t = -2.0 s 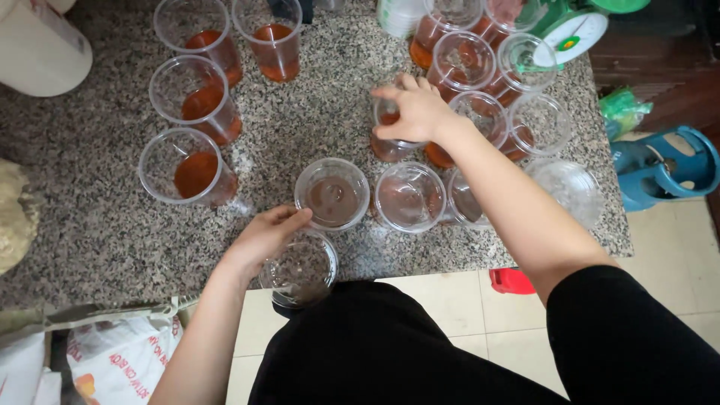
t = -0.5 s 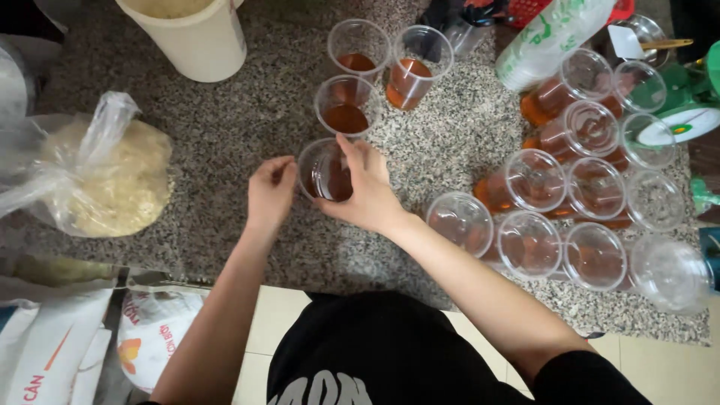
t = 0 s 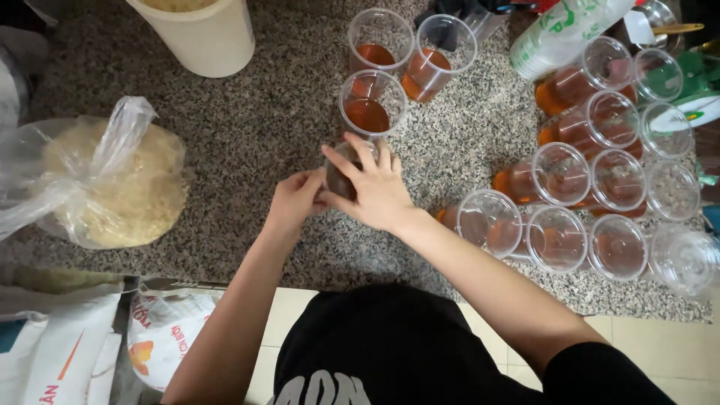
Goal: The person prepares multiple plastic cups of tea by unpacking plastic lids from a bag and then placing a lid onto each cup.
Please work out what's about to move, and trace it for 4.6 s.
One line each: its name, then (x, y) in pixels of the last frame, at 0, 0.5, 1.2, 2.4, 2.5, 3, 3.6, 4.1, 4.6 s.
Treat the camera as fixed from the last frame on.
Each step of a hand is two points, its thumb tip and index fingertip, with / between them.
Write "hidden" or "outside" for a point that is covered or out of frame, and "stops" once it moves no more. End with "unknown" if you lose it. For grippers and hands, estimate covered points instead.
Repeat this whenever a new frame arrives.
clear plastic cup of tea: (348, 174) (356, 182) (410, 202) (494, 201) stops
stack of clear plastic lids: (684, 259) (684, 259) (684, 259) (623, 261) (623, 271) (619, 274) (514, 251) (510, 228) (534, 237)
clear plastic lid: (351, 169) (360, 178) (416, 201) (498, 198) stops
left hand: (319, 171)/(325, 183) (323, 184)/(329, 193) (335, 232)/(335, 235) (443, 228)/(447, 215) (455, 233)/(461, 221) (468, 249)/(473, 238) (441, 238)/(443, 226) (475, 247)/(461, 230) (399, 209)/(393, 222)
right hand: (320, 199)/(322, 146) (324, 212)/(326, 163) (383, 228)/(381, 175) (626, 245)/(652, 241) (623, 259)/(663, 253) (596, 274)/(672, 269) (492, 277)/(545, 212) (486, 278)/(568, 193) (442, 210)/(439, 226)

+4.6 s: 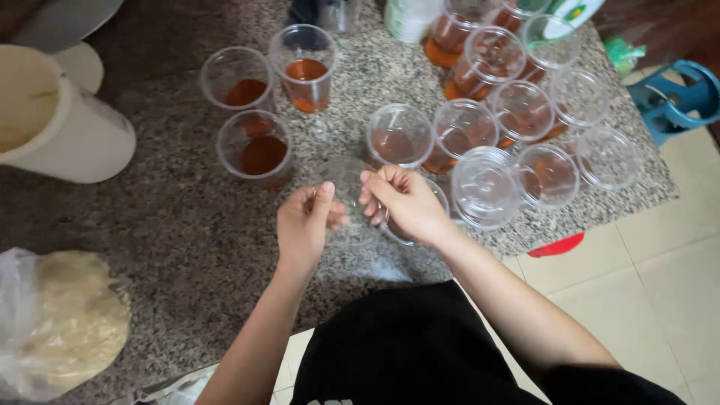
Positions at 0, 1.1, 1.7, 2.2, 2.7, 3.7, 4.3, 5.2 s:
clear plastic cup of tea: (257, 149) (253, 104) (257, 113) (255, 144) (249, 154) (255, 155) (272, 164) (263, 157)
stack of clear plastic lids: (486, 187) (486, 187) (486, 187) (486, 187) (486, 187) (486, 187) (478, 171) (345, 166)
clear plastic lid: (345, 194) (265, 106) (266, 113) (261, 146) (255, 154) (257, 154) (272, 165) (263, 156)
left hand: (326, 186)/(331, 200) (236, 118)/(248, 126) (250, 120)/(256, 134) (241, 157)/(250, 170) (247, 167)/(242, 174) (245, 159)/(234, 135) (326, 178)/(321, 151) (320, 143)/(322, 129)
right hand: (367, 175)/(370, 192) (241, 137)/(241, 85) (247, 143)/(236, 96) (260, 131)/(260, 109) (256, 152)/(263, 118) (250, 154)/(256, 121) (496, 147)/(513, 142) (356, 126)/(364, 129)

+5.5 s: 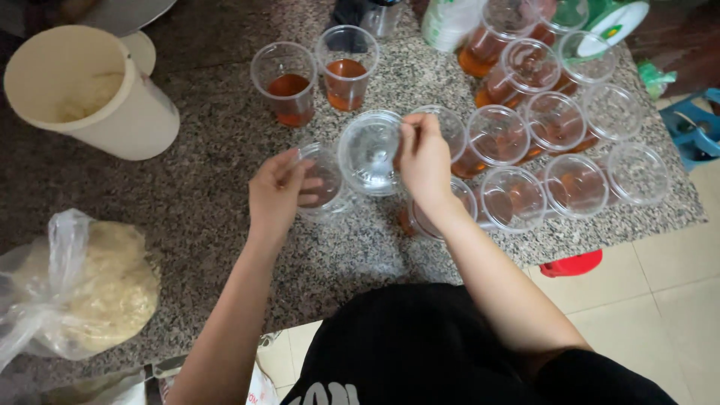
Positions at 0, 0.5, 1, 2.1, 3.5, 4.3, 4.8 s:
stack of clear plastic lids: (372, 152) (246, 157) (274, 158) (290, 156) (312, 175) (271, 103) (290, 107)
clear plastic lid: hidden hidden hidden hidden (371, 60) (349, 43) (345, 61)
left hand: (299, 167)/(294, 152) (216, 148)/(211, 140) (244, 165)/(233, 151) (340, 186)/(340, 186) (317, 220)/(315, 216) (279, 151)/(278, 151) (267, 143)/(273, 146)
right hand: (404, 129)/(405, 124) (366, 154)/(371, 142) (350, 143)/(340, 148) (328, 201)/(328, 165) (361, 87)/(404, 22) (342, 85)/(341, 37) (332, 78)/(338, 61)

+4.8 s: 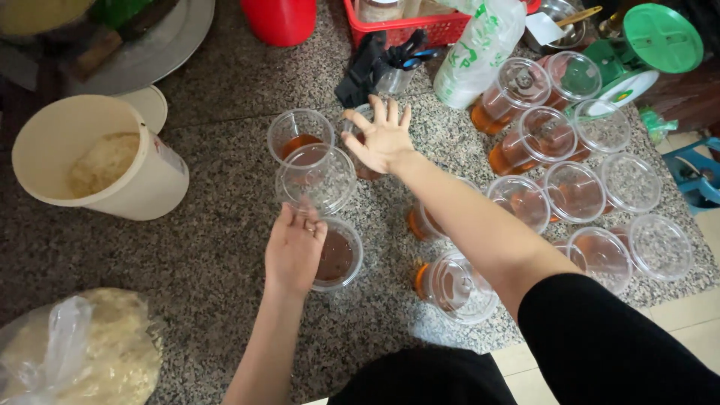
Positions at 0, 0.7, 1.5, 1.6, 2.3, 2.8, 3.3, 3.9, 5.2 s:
clear plastic cup of tea: (364, 141) (402, 135) (471, 144) stops
stack of clear plastic lids: (316, 180) (325, 189) (330, 207) (333, 202) (357, 222) (358, 222) (356, 226) (355, 227) (328, 224)
clear plastic lid: (368, 128) (408, 123) (478, 136) stops
left hand: (284, 207)/(291, 211) (292, 218)/(296, 214) (308, 224)/(306, 218) (313, 220)/(312, 218) (356, 236)/(356, 224) (361, 237)/(365, 228) (360, 245)/(365, 236) (358, 244)/(367, 236) (355, 248)/(353, 246)
right hand: (344, 135)/(347, 115) (370, 139)/(379, 108) (435, 144)/(456, 116) (410, 154)/(421, 124) (365, 272)/(350, 183) (370, 273)/(351, 183) (371, 278)/(348, 187) (371, 278)/(345, 188) (355, 266)/(343, 228)

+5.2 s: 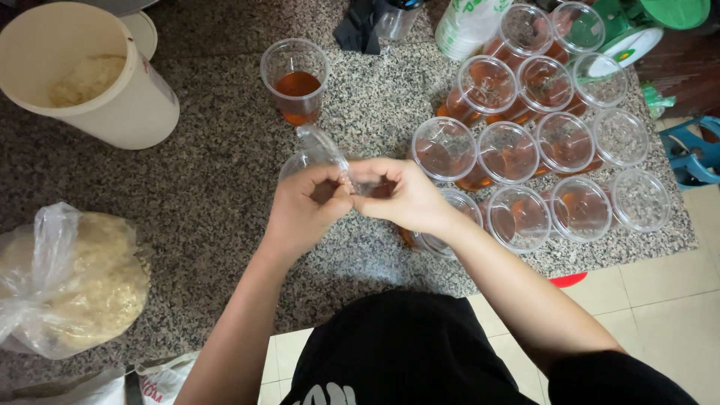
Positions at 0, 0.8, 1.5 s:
stack of clear plastic lids: (325, 158) (427, 141) (444, 133)
clear plastic lid: hidden (522, 139) (460, 94)
left hand: (350, 191)/(348, 190) (412, 171)/(413, 161) (269, 65)/(262, 58)
right hand: (348, 209)/(340, 170) (563, 143)/(562, 150) (501, 98)/(501, 115)

